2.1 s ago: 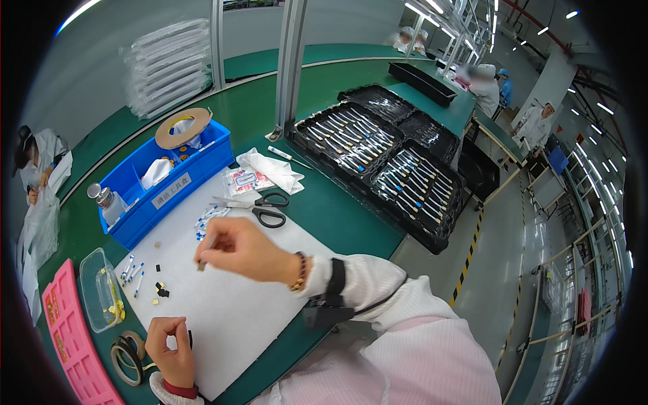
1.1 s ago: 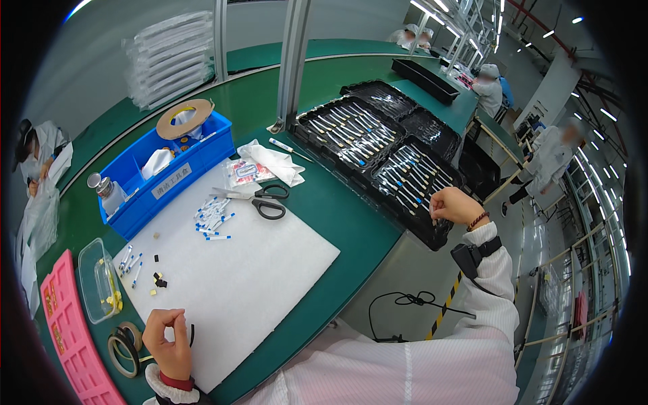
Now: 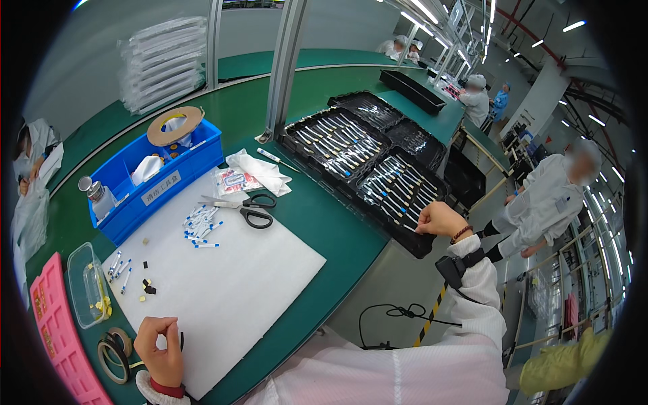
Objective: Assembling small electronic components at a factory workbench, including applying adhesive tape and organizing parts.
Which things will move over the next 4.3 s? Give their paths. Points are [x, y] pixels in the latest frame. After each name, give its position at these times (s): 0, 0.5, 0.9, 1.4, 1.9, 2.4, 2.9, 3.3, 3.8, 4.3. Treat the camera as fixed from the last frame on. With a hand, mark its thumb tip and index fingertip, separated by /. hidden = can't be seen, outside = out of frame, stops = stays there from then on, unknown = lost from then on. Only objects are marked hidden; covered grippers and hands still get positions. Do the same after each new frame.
left hand: [170, 326]/[171, 324] [171, 327]/[171, 325] [167, 327]/[168, 324] [189, 327]/[186, 320] [199, 326]/[196, 322] [194, 321]/[191, 320] [55, 341]/[55, 342] unknown
right hand: [418, 231]/[423, 228] [405, 225]/[416, 224] [307, 282]/[322, 272] [226, 307]/[237, 296] [221, 303]/[231, 295] [225, 298]/[234, 290] [225, 292]/[236, 285] stops

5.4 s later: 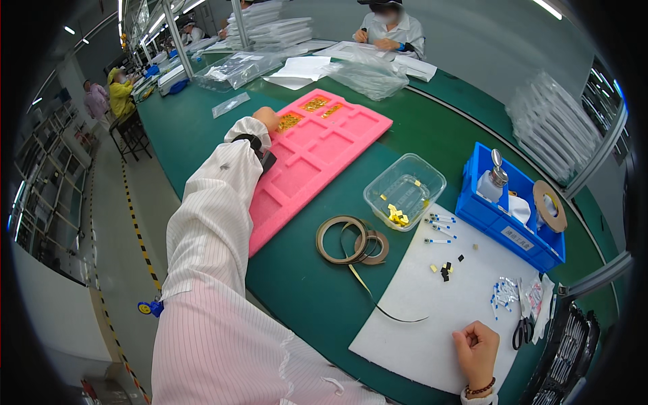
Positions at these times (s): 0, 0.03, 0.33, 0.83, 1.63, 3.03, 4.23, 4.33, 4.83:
yellow film sheet of small components: [289, 120] [287, 121] [290, 122] [272, 113] [443, 195] [462, 332] stops
left hand: [277, 116]/[271, 121] [278, 116]/[272, 121] [283, 114]/[278, 121] [268, 99]/[270, 106] [428, 178]/[421, 172] [425, 359]/[447, 347] [421, 295]/[425, 290] [398, 304]/[402, 296] [375, 285]/[377, 278]
right hand: [457, 334]/[464, 342] [457, 335]/[465, 343] [456, 335]/[465, 342] [454, 334]/[463, 341] [453, 333]/[460, 337] [470, 341]/[476, 332] [478, 374]/[480, 368] [472, 377]/[474, 372] [471, 374]/[472, 369]

